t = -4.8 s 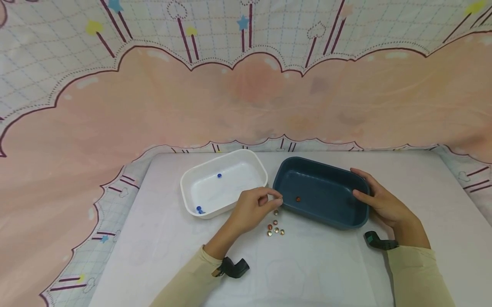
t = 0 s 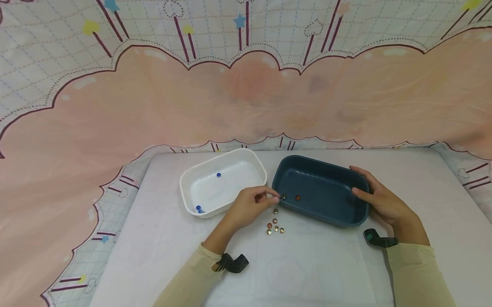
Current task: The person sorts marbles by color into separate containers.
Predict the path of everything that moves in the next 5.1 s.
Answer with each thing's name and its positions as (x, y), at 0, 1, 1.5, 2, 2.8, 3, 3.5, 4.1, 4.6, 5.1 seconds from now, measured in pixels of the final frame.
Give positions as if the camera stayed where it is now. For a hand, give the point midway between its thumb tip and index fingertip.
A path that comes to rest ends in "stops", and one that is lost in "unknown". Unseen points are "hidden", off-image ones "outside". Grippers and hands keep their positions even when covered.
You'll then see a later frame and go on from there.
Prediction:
left hand: (274, 199) (272, 209) (272, 209) (272, 210) (270, 213) (270, 213) (270, 212) (271, 209) (272, 208) (274, 203)

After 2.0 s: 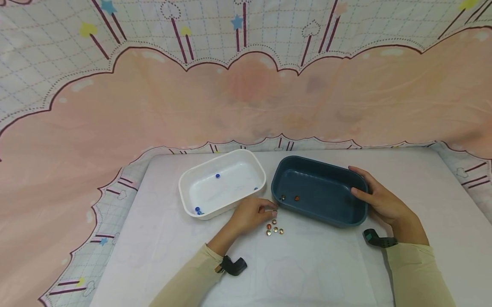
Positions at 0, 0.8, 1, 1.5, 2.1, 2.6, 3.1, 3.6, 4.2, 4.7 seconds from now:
small gold marble: (275, 211) (274, 213) (274, 213) (274, 212) (275, 209) (276, 207) (277, 203) (281, 198) (287, 192) (288, 190)
left hand: (272, 210) (270, 214) (269, 214) (269, 213) (270, 210) (271, 208) (273, 204) (275, 199) (281, 194) (283, 191)

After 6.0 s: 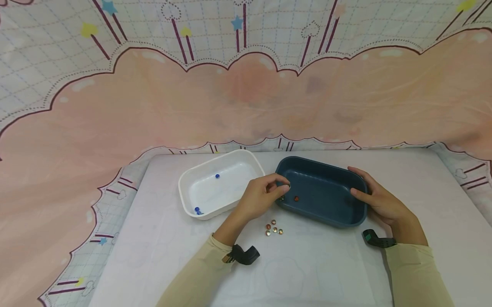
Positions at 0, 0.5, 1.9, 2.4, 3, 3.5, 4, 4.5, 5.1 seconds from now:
small gold marble: (289, 185) (291, 183) (297, 193) stops
left hand: (284, 186) (284, 185) (279, 187) (274, 192) (271, 201) (270, 211) (269, 216) (270, 220) (270, 221)

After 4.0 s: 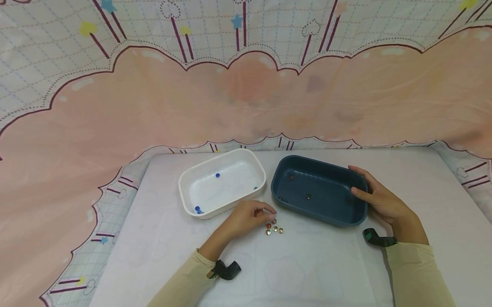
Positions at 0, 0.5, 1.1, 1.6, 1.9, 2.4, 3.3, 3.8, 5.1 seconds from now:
small gold marble: (274, 221) (274, 220) (275, 219) (274, 219) (274, 219) (274, 218) (273, 216) (275, 211) (285, 189)
left hand: (269, 216) (271, 219) (270, 220) (270, 221) (269, 221) (270, 220) (269, 218) (271, 212) (280, 191)

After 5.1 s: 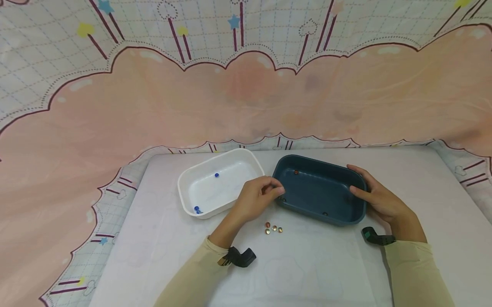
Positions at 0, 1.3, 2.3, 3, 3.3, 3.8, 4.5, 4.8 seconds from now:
small gold marble: (283, 188) (288, 180) hidden (293, 175) stops
left hand: (279, 190) (284, 182) (285, 175) (280, 178) (277, 185) (271, 202) (266, 224) (265, 226)

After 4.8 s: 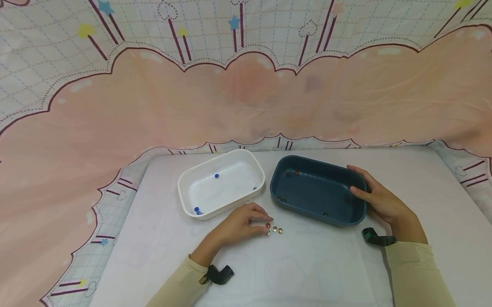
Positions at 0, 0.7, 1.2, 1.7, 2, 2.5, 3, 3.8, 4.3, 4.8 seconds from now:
small gold marble: (268, 233) (268, 233) (268, 231) (269, 231) (269, 230) (270, 229) (271, 228) (271, 226) (272, 223) (271, 221)

